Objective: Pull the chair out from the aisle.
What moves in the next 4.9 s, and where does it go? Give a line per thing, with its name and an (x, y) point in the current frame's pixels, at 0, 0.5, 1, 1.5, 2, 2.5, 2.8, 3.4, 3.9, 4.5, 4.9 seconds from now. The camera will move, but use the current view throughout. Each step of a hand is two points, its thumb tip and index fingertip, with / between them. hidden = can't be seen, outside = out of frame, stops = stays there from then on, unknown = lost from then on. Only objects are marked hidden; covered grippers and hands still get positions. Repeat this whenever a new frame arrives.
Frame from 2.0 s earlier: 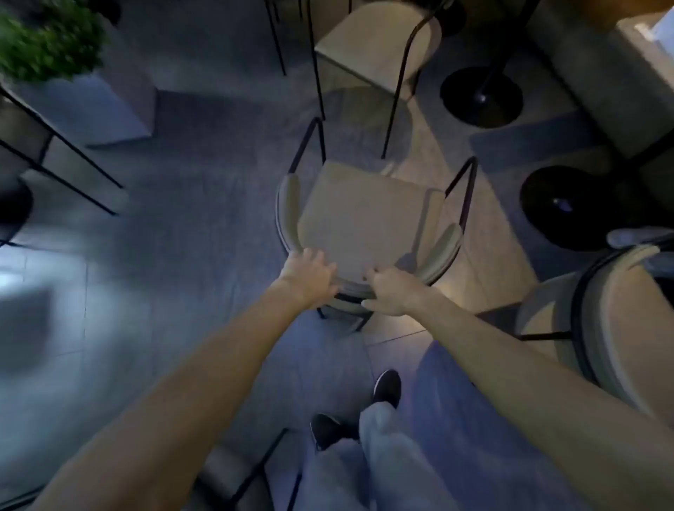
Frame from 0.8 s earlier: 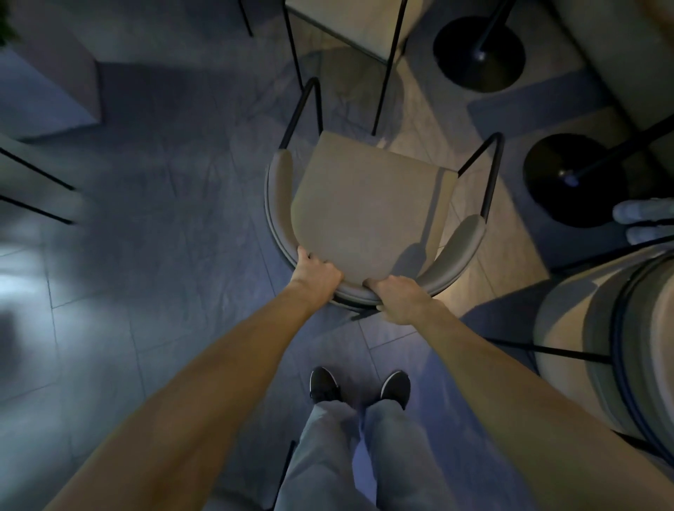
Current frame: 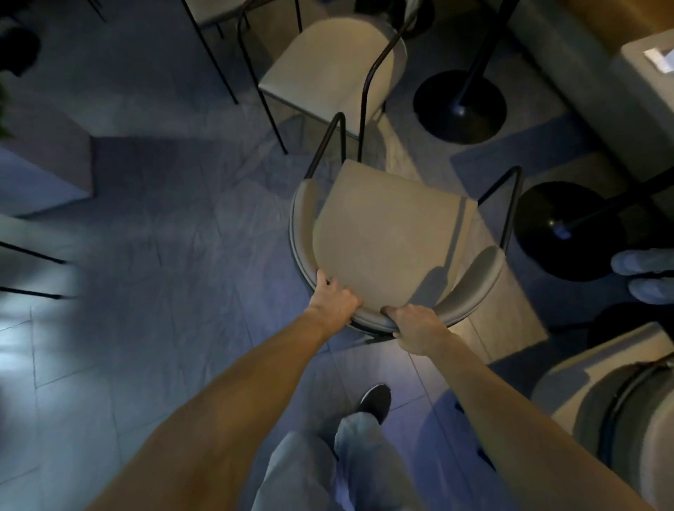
beige armchair with black metal frame: (392, 242) (401, 219) (395, 222) (402, 219) (419, 200) (446, 156) (456, 137) (467, 113) (469, 101) (473, 105) (473, 105)
left hand: (332, 307)/(350, 299) (340, 268)/(358, 265) (324, 266)/(341, 264) (324, 261)/(341, 261) (367, 239)/(379, 239) (416, 183)/(426, 185) (427, 159)/(439, 163) (446, 129)/(457, 130) (448, 112)/(457, 111) (454, 80)/(453, 82) (429, 40)/(422, 43)
right hand: (397, 329)/(387, 313) (406, 294)/(389, 278) (384, 295)/(373, 281) (386, 294)/(374, 278) (429, 265)/(411, 252) (474, 205)/(455, 200) (485, 180)/(465, 176) (505, 137)/(482, 132) (502, 124)/(485, 122) (486, 99)/(487, 96) (475, 48)/(479, 48)

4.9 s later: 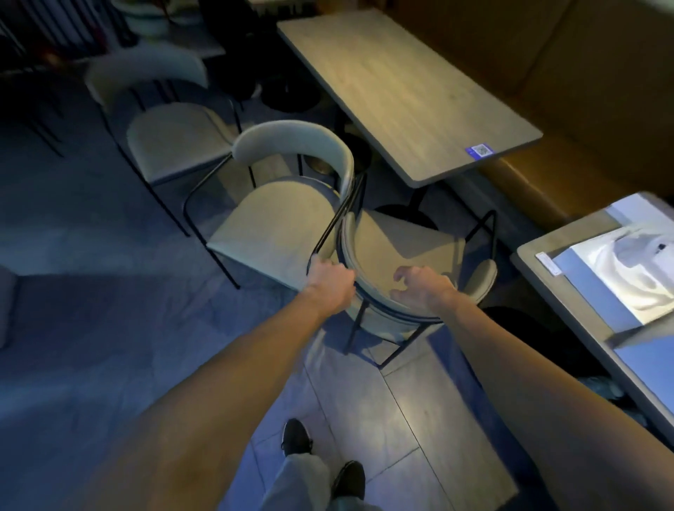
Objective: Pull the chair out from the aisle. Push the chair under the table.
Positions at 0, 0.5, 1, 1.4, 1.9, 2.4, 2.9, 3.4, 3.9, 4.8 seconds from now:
beige armchair with black metal frame: (279, 219) (279, 219) (279, 219) (279, 219) (279, 219) (279, 219) (279, 219) (284, 176) (281, 140) (290, 152)
left hand: (348, 282)/(343, 277) (225, 233)/(220, 228) (162, 148)/(161, 151) (186, 103)/(190, 105) (230, 73)/(235, 75) (263, 96)/(268, 99) (311, 118)/(318, 125) (302, 118)/(313, 128) (292, 115)/(303, 133) (315, 131)/(311, 139)
right hand: (391, 290)/(396, 279) (293, 234)/(307, 231) (225, 160)/(239, 160) (245, 127)/(251, 132) (264, 101)/(266, 106) (264, 114)/(259, 109) (295, 124)/(295, 136) (285, 129)/(286, 145) (286, 131)/(282, 147) (286, 128)/(292, 138)

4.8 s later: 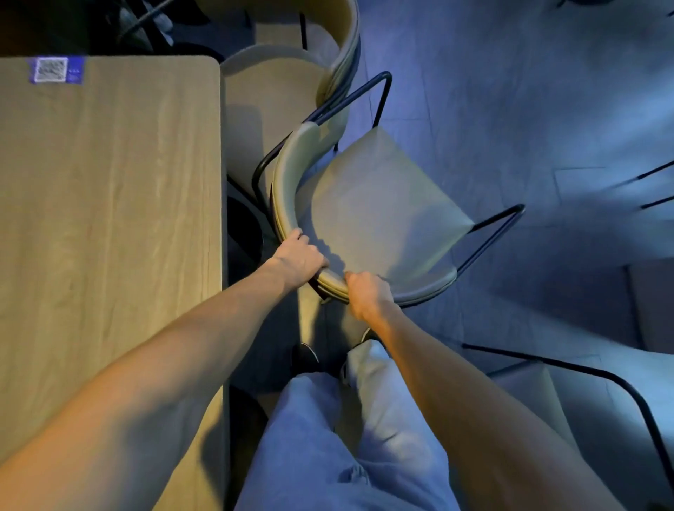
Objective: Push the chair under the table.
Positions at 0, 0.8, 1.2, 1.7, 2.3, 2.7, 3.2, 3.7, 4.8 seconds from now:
beige armchair with black metal frame: (374, 216) (468, 200) (499, 195) (502, 184) (550, 170) (559, 165) (557, 169) (542, 176) (611, 215)
left hand: (310, 266)/(319, 265) (454, 276)/(450, 275) (513, 273)/(503, 271) (539, 256)/(529, 257) (589, 236)/(575, 235) (612, 223)/(576, 221) (526, 228)/(500, 245) (533, 233)/(510, 244) (643, 284)/(629, 293)
right hand: (359, 294)/(351, 279) (501, 280)/(482, 269) (561, 264)/(534, 255) (586, 238)/(557, 236) (624, 211)/(598, 213) (637, 212)/(606, 210) (636, 180)/(620, 155) (604, 189)/(603, 185) (663, 169)/(646, 153)

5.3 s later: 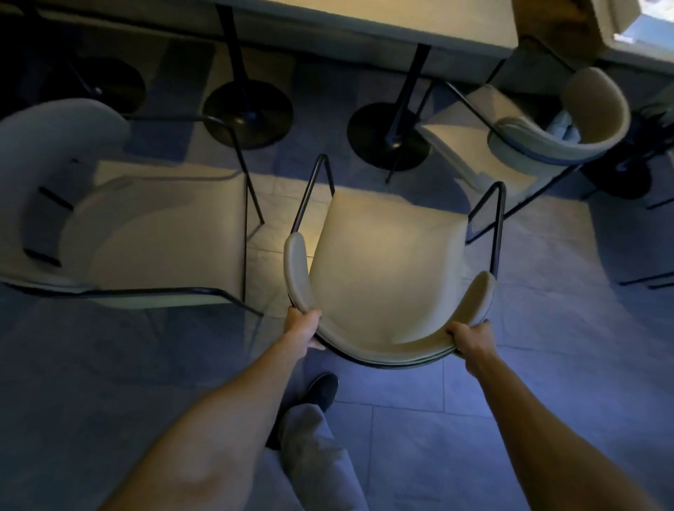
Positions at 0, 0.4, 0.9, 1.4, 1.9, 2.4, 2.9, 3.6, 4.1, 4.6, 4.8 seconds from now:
beige armchair with black metal frame: (384, 272) (370, 241) (376, 226) (356, 227) (342, 205) (333, 173) (336, 158) (336, 145) (331, 147) (327, 132) (327, 125)
left hand: (322, 314)/(312, 315) (314, 277)/(304, 281) (325, 250)/(316, 254) (308, 257)/(300, 262) (295, 227)/(291, 232) (289, 185)/(287, 191) (301, 161)/(293, 173) (306, 142)/(295, 149) (306, 147)/(293, 152) (310, 126)/(297, 137) (309, 120)/(298, 130)
right hand: (447, 330)/(464, 325) (433, 275)/(449, 269) (445, 241)/(459, 237) (423, 250)/(434, 243) (402, 216)/(414, 213) (389, 173)/(401, 168) (399, 151)/(408, 145) (400, 134)/(411, 131) (397, 134)/(406, 132) (394, 110)/(405, 110) (393, 100)/(404, 99)

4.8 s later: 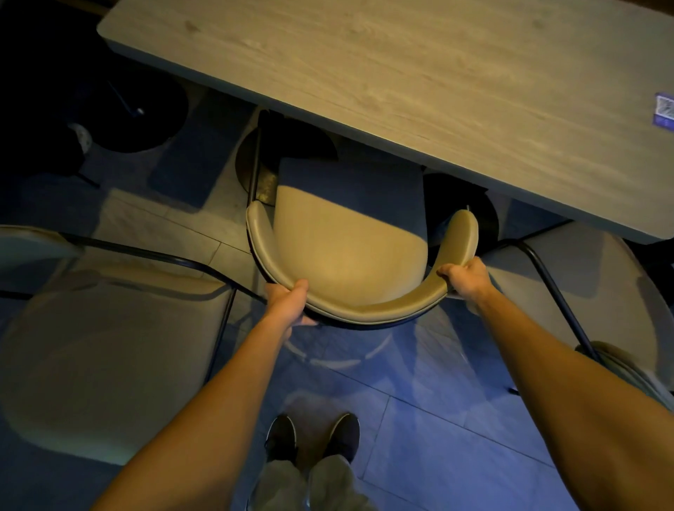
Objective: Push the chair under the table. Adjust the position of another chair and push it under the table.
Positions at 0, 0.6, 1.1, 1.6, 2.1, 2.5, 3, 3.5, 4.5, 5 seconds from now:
beige armchair with black metal frame: (107, 360) (107, 360) (107, 360) (107, 360) (107, 360) (107, 360) (107, 360) (107, 360) (106, 351) (127, 353)
left hand: (305, 284)/(292, 285) (311, 272)/(295, 275) (263, 297)/(262, 294) (121, 349)/(135, 340) outside outside outside outside outside outside
right hand: (438, 271)/(456, 267) (433, 261)/(456, 259) (392, 301)/(410, 309) (261, 352)/(295, 357) outside/(77, 495) outside outside outside outside outside

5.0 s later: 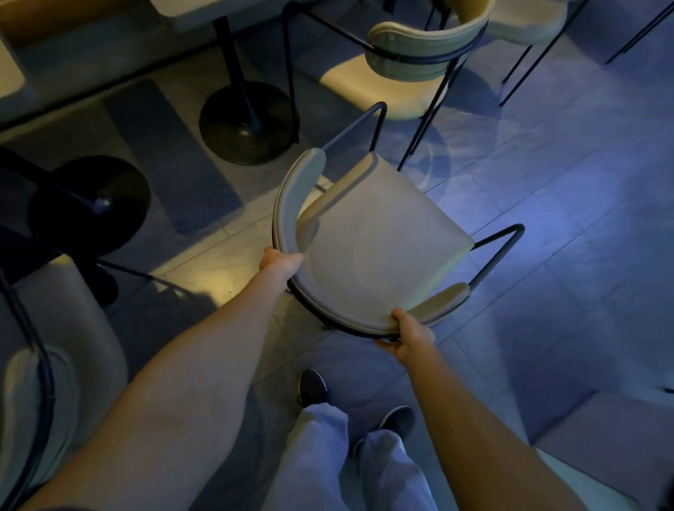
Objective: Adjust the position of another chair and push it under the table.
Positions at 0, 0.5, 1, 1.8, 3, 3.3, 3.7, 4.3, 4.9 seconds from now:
beige armchair with black metal frame: (374, 244) (367, 244) (331, 230) (282, 185) (264, 134) (252, 123) (244, 116) (243, 113) (246, 118)
left hand: (303, 258)/(282, 259) (298, 281)/(284, 275) (291, 298)/(276, 302) (267, 250)/(258, 259) (268, 180)/(254, 196) (250, 171)/(236, 190) (227, 168)/(214, 184) (229, 155)/(214, 179) (229, 166)/(218, 169)
right hand: (386, 315)/(396, 324) (396, 320)/(403, 321) (395, 276)/(402, 271) (351, 190)/(357, 185) (338, 123)/(343, 118) (326, 119)/(331, 116) (309, 119)/(315, 122) (307, 120)/(313, 118) (315, 113)/(330, 112)

